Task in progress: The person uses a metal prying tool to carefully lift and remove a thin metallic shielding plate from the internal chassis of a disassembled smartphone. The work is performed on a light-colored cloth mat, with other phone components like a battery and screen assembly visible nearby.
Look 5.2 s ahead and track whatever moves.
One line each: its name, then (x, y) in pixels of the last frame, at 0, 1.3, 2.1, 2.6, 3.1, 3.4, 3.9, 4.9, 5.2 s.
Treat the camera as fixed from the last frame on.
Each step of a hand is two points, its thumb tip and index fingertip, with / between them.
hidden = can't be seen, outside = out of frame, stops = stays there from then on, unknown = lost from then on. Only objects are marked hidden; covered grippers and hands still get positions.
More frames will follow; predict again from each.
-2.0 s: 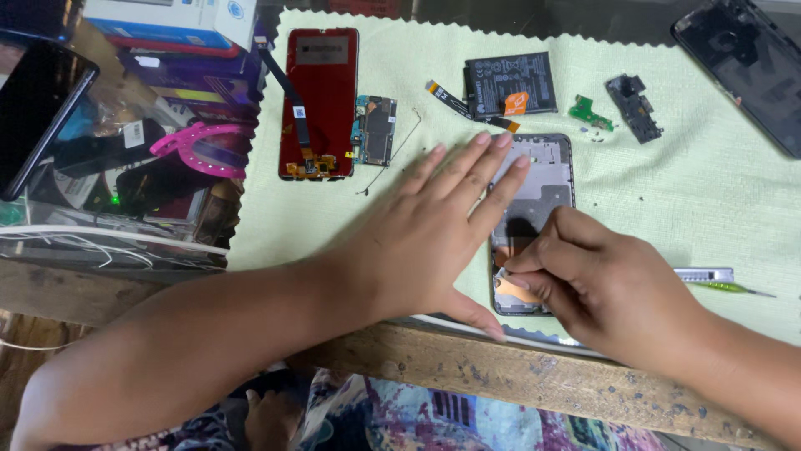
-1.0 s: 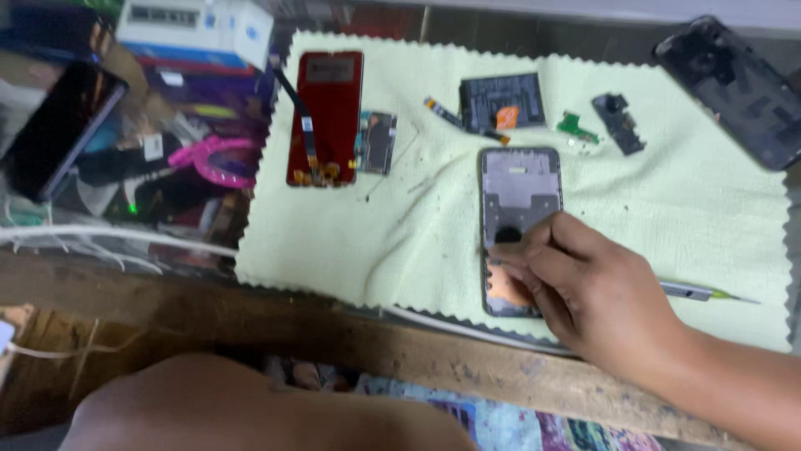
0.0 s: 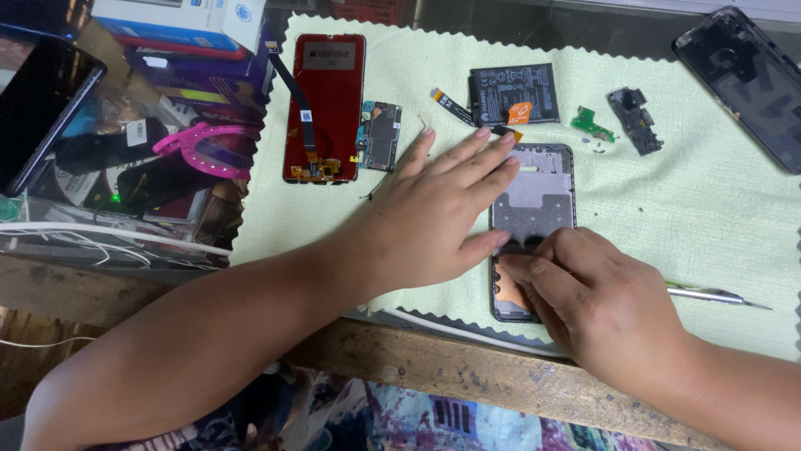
silver metal utility knife: (688, 292) (685, 277) (685, 283) (684, 285) (697, 260) (698, 287) (688, 281) (681, 279) (682, 293)
left hand: (503, 240)/(511, 163) (499, 240)/(510, 164) (499, 242)/(510, 165) (499, 242)/(509, 164) (501, 242)/(509, 166) (497, 253)/(508, 164) (495, 254)/(507, 163) (500, 253)/(506, 159) (501, 253)/(507, 159)
right hand: (522, 287)/(509, 261) (528, 295)/(515, 274) (515, 285)/(524, 274) (520, 285)/(515, 264) (532, 292)/(505, 267) (533, 287)/(507, 268) (523, 288)/(506, 270) (531, 305)/(512, 287) (528, 301)/(517, 282)

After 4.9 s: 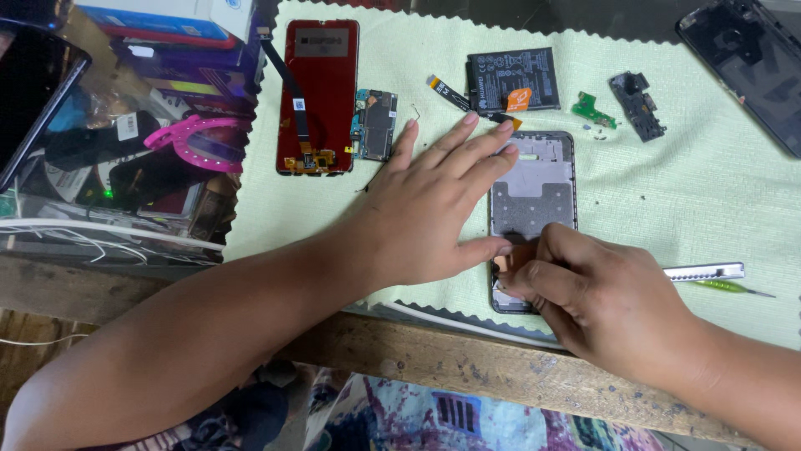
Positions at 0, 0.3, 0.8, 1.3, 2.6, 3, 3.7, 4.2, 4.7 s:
silver metal utility knife: (686, 273) (687, 287) (687, 290) (687, 285) (655, 229) (672, 226) (678, 271) (650, 234) (628, 200)
right hand: (532, 301)/(513, 283) (528, 297)/(517, 277) (534, 299)/(519, 278) (533, 304)/(516, 282) (538, 310)/(513, 303) (540, 292)/(519, 288) (519, 308)/(514, 289) (529, 318)/(493, 294) (545, 325)/(501, 299)

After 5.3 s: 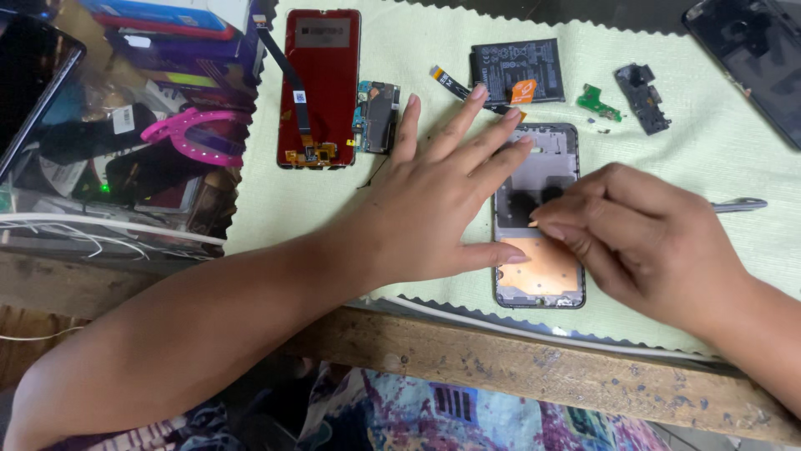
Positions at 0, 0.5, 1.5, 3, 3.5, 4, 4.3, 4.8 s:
gray phone chassis with copper patch: (538, 213) (551, 215) (545, 209) (545, 210) (552, 214) (594, 213) (563, 237) (565, 236)
silver metal utility knife: (728, 207) (766, 198) (744, 212) (725, 179) (745, 173) outside (773, 208) (770, 211)
left hand: (517, 260)/(521, 142) (507, 313)/(496, 308) (504, 298)/(498, 299) (508, 225)/(454, 219) (441, 273)/(494, 181) (426, 266)/(493, 135) (441, 184)/(501, 120) (479, 323)/(488, 176)
right hand: (565, 235)/(551, 220) (570, 203)/(564, 189) (555, 229)/(541, 205) (599, 268)/(499, 249) (611, 273)/(516, 262) (613, 297)/(515, 236) (558, 288)/(520, 182) (551, 295)/(526, 186)

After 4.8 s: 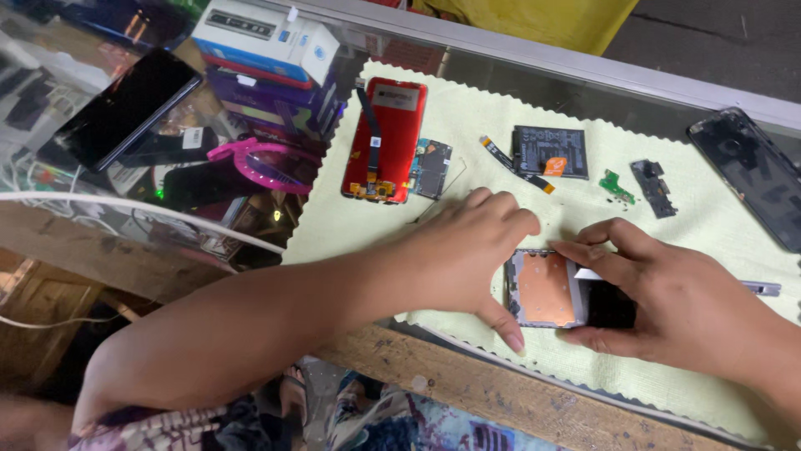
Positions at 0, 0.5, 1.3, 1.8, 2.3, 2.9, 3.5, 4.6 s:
gray phone chassis with copper patch: (586, 291) (595, 279) (589, 264) (589, 269) (584, 278) (585, 291) (628, 277) (573, 269)
silver metal utility knife: (755, 288) (780, 281) (705, 321) (694, 243) (639, 245) (610, 275) hidden (729, 327)
left hand: (509, 354)/(526, 231) (528, 348)/(516, 231) (535, 315)/(517, 220) (527, 348)/(506, 233) (525, 347)/(501, 245) (530, 365)/(504, 256) (538, 322)/(504, 260) (538, 347)/(565, 241)
right hand: (571, 341)/(554, 245) (571, 335)/(569, 231) (702, 356)/(684, 330) (678, 289)/(669, 226) (594, 250)/(580, 237) (605, 336)/(569, 247) (648, 258)/(606, 256) (591, 337)/(555, 307)

